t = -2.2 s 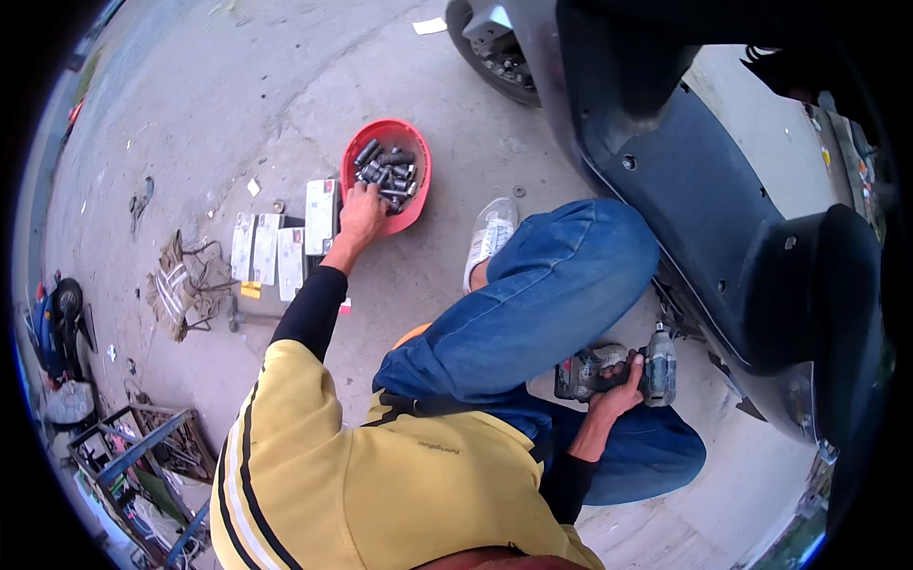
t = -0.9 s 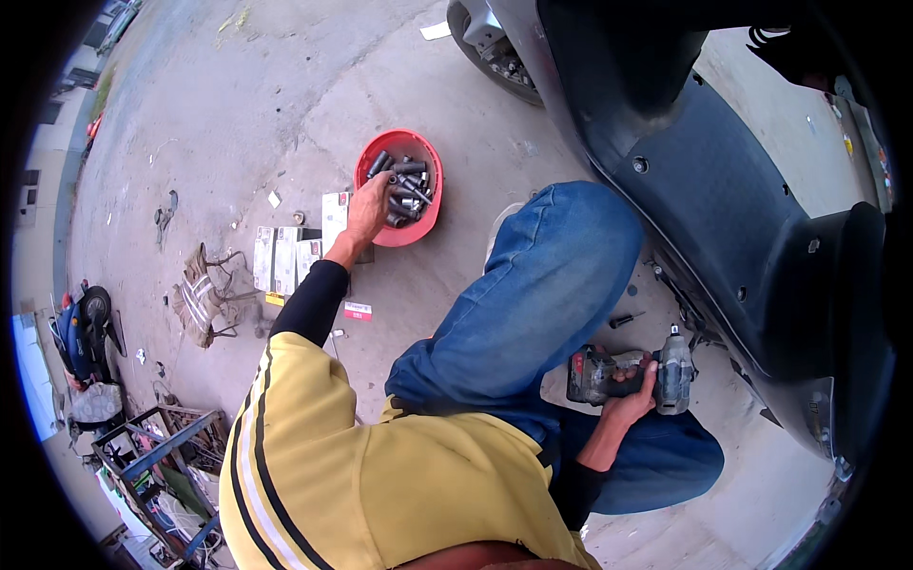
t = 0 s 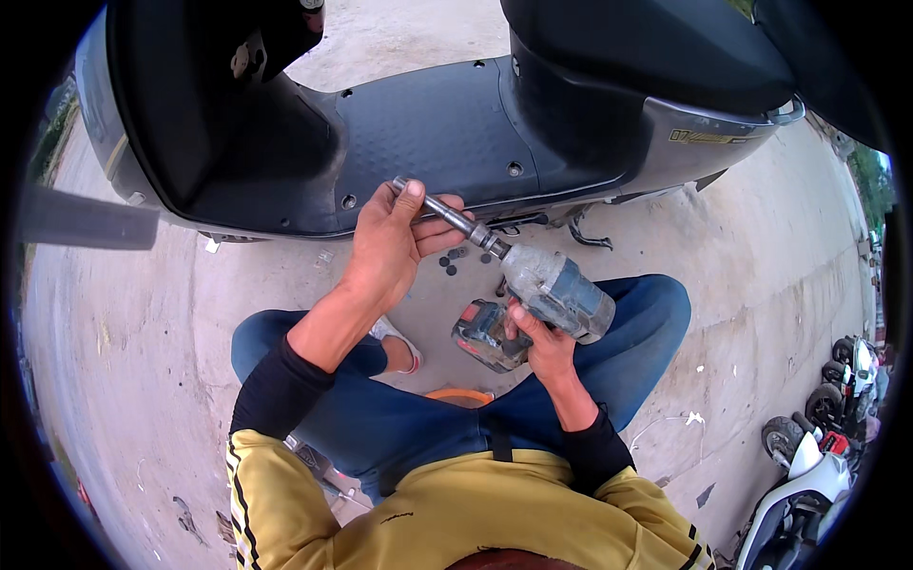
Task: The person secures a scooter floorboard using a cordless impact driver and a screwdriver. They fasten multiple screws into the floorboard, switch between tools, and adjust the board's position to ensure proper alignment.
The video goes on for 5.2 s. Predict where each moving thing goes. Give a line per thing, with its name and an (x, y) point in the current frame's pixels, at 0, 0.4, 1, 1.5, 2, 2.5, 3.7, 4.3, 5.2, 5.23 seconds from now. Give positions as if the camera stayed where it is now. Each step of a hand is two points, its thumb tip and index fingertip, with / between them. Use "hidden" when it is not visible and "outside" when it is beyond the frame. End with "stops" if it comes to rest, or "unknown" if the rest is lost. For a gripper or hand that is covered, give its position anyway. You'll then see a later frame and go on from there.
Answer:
cordless impact driver: (539, 302) (528, 304) (545, 295) (614, 188) (587, 150) (579, 145) (620, 184) (616, 229) (528, 298) (509, 309)
long metal socket: (445, 212) (468, 218) (494, 213) (532, 160) (519, 158) (512, 155) (526, 152) (535, 145) (272, 281) (228, 305)
left hand: (414, 178)/(423, 189) (457, 181)/(455, 195) (496, 181)/(493, 193) (508, 163)/(523, 160) (510, 168)/(519, 164) (492, 163)/(504, 159) (446, 168)/(458, 155) (496, 162)/(507, 146) (259, 301)/(279, 261) (227, 313)/(243, 271)
right hand: (510, 310)/(511, 291) (519, 308)/(527, 282) (528, 295)/(541, 273) (581, 188)/(598, 201) (555, 161)/(586, 173) (557, 156)/(581, 163) (591, 186)/(603, 194) (605, 216)/(599, 224) (539, 308)/(512, 290) (536, 310)/(510, 290)

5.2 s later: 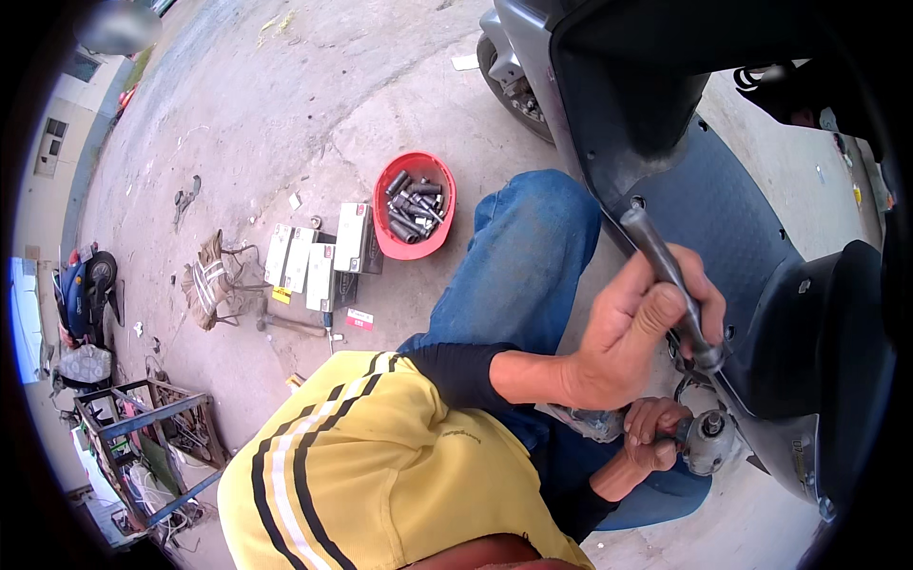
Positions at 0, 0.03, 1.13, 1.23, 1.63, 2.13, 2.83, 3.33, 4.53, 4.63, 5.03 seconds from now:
cordless impact driver: (671, 435) (655, 426) (667, 452) (661, 454) (668, 453) (668, 443) (666, 446) (675, 454) (654, 449) (652, 442) (656, 436)
long metal socket: (671, 282) (594, 216) hidden hidden hidden hidden hidden hidden hidden hidden hidden
long metal socket: hidden hidden hidden hidden hidden hidden (484, 151) (739, 310) (617, 134) (471, 139) hidden
left hand: (651, 283)/(682, 270) (597, 229)/(641, 216) (470, 249)/(469, 240) (465, 249)/(465, 240) (450, 246)/(453, 237) (419, 211)/(415, 196) (473, 164)/(491, 141) (736, 303)/(744, 300) (619, 135)/(601, 120) (460, 139)/(452, 136) (411, 210)/(414, 203)
right hand: (668, 449)/(669, 416) (667, 448)/(669, 416) (657, 444)/(663, 432) (646, 448)/(655, 436) (652, 454)/(659, 430) (685, 447)/(683, 425) (684, 446)/(683, 422) (667, 448)/(674, 430) (669, 450)/(670, 431) (671, 440)/(669, 424) (683, 425)/(678, 412)

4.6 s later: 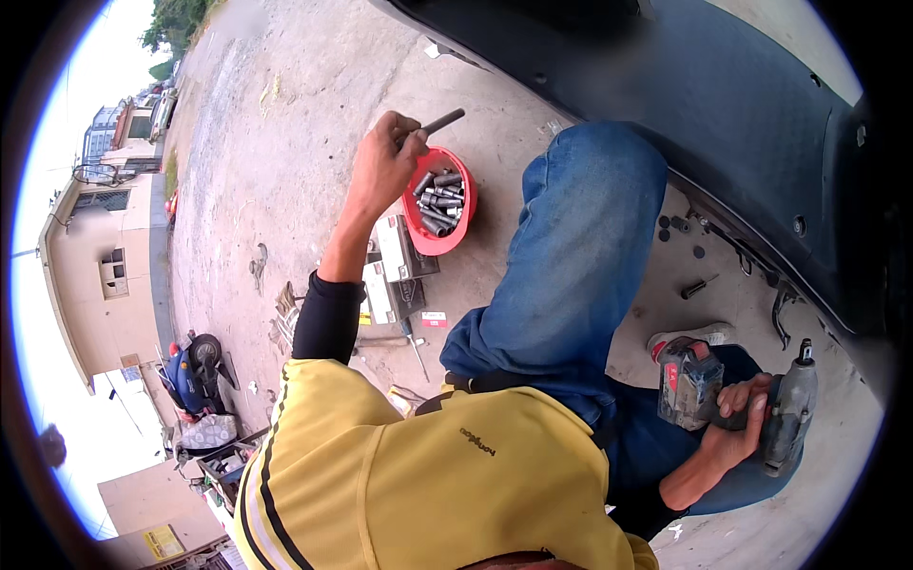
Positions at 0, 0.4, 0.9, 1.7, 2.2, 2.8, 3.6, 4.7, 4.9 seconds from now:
cordless impact driver: (739, 402) (745, 392) (746, 381) (732, 385) (718, 394) (721, 383) (822, 404) (880, 293) (879, 295)
long metal socket: hidden hidden hidden (725, 185) (747, 228) (723, 238) (844, 273) (832, 238) (832, 237)
left hand: (420, 132)/(415, 132) (442, 209)/(443, 202) (451, 207)/(454, 200) (723, 168)/(727, 173) (747, 224)/(757, 226) (746, 217)/(745, 233) (807, 211)/(821, 212) stops
right hand: (761, 396)/(758, 373) (775, 373)/(767, 355) (755, 364)/(754, 353) (699, 371)/(733, 335) (682, 385)/(703, 362) (698, 350)/(719, 339) (820, 369)/(824, 366) (862, 287)/(865, 308) (862, 292)/(866, 312)

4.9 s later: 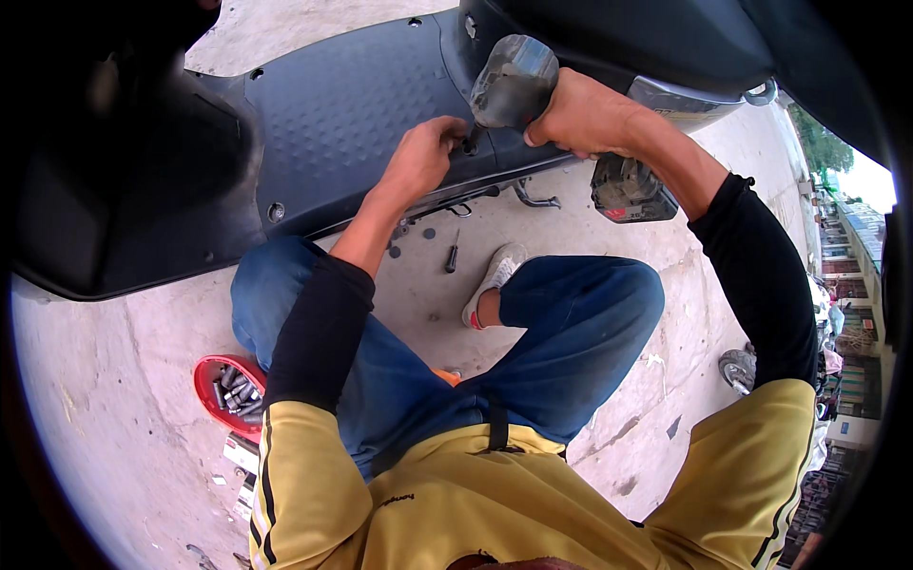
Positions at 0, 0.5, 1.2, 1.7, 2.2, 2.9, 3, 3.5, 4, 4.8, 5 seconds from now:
cordless impact driver: (553, 117) (559, 115) (529, 150) (309, 163) (254, 169) (271, 151) (263, 158) (275, 153) (284, 156) (337, 46) (341, 57)
long metal socket: (472, 138) (475, 136) (380, 156) (258, 214) (256, 219) (255, 213) (254, 214) (255, 209) (260, 212) (248, 64) hidden
left hand: (446, 140)/(460, 128) (445, 148)/(460, 129) (362, 156)/(379, 131) (271, 203)/(273, 190) (266, 214)/(271, 195) (274, 209)/(274, 202) (267, 213)/(268, 208) (257, 214)/(261, 201) (257, 212)/(259, 199) (269, 211)/(269, 196) (272, 209)/(270, 196)
right hand: (534, 136)/(553, 140) (538, 134)/(554, 137) (482, 178)/(494, 168) (304, 194)/(328, 174) (292, 177)/(305, 150) (296, 177)/(314, 157) (293, 179)/(311, 153) (299, 172)/(319, 155) (309, 174)/(327, 153) (292, 57)/(309, 54) (285, 52)/(299, 50)

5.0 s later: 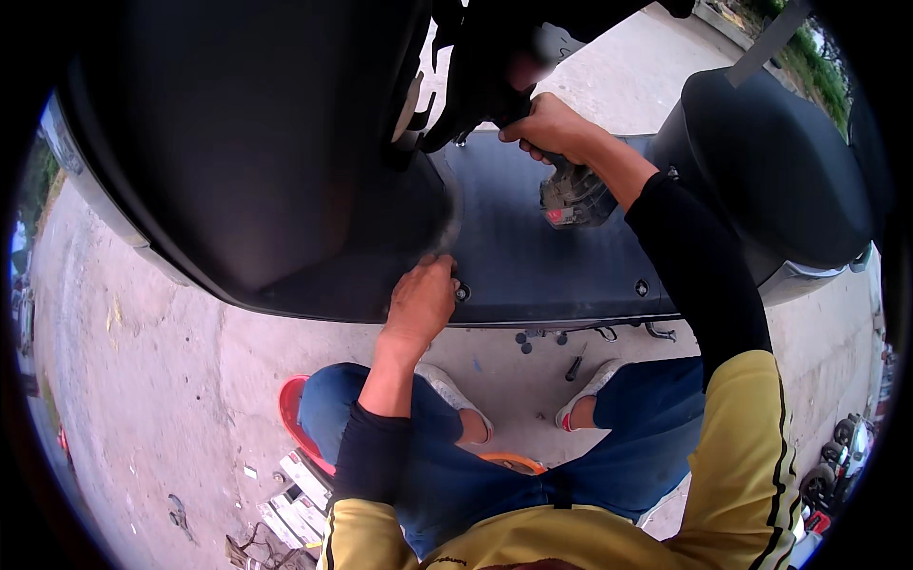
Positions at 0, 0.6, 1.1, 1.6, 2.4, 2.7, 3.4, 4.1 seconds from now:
cordless impact driver: (556, 164) (560, 119) (553, 130) (560, 131) (556, 152) (558, 162) (511, 218) (563, 124)
long metal socket: hidden hidden hidden hidden hidden hidden (589, 180) (620, 129)
left hand: (450, 282)/(450, 268) (456, 284)/(455, 271) (460, 285)/(456, 275) (461, 290)/(456, 275) (464, 277)/(457, 266) (503, 237)/(483, 214) (525, 207)/(516, 207) (585, 119)/(561, 121)
right hand: (504, 136)/(517, 139) (505, 99)/(515, 103) (503, 95)/(512, 103) (502, 91)/(510, 100) (483, 130)/(500, 132) (509, 126)/(523, 136) (575, 216)/(566, 211) (631, 240)/(616, 245)

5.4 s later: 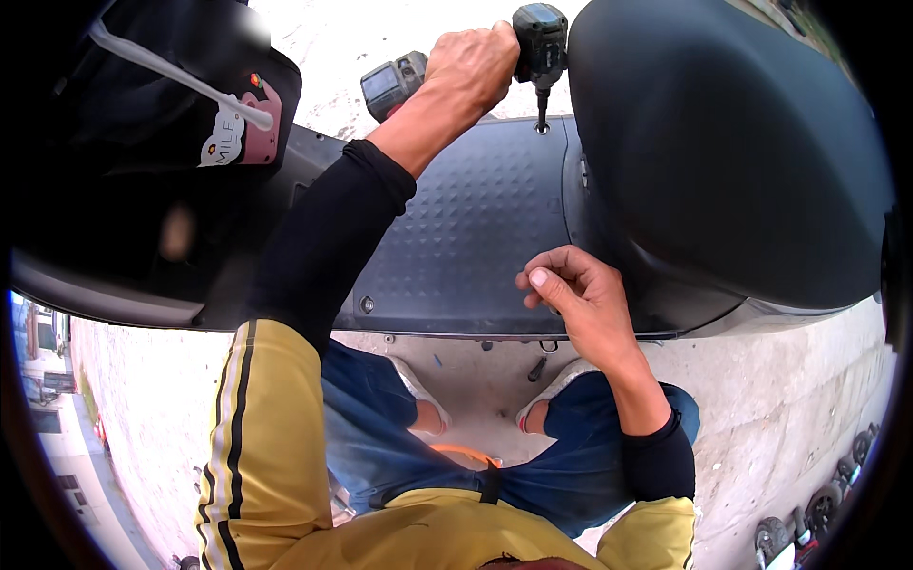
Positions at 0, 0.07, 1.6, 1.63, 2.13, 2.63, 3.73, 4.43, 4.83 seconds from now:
cordless impact driver: (492, 60) (491, 62) (430, 409) (440, 414) (459, 392) (447, 355) (444, 364) stops
long metal socket: (542, 110) (540, 110) (492, 358) (500, 372) (514, 354) hidden hidden hidden hidden
black-handled screwdriver: (538, 368) (538, 368) (538, 368) (538, 368) (538, 368) (538, 368) (551, 343) (528, 374) (512, 356)
left hand: (495, 64)/(486, 47) (495, 64)/(486, 47) (436, 392)/(446, 394) (442, 395)/(452, 396) (465, 369)/(463, 380) (434, 321)/(444, 332) (445, 338)/(448, 298) (460, 323)/(460, 275) (457, 322)/(454, 275)
right hand: (534, 273)/(529, 274) (534, 271)/(529, 274) (509, 357)/(519, 362) (512, 365)/(522, 369) (535, 375)/(544, 372) (557, 346)/(572, 336) (528, 364)/(536, 348) (513, 379)/(518, 368) (500, 359)/(505, 346)

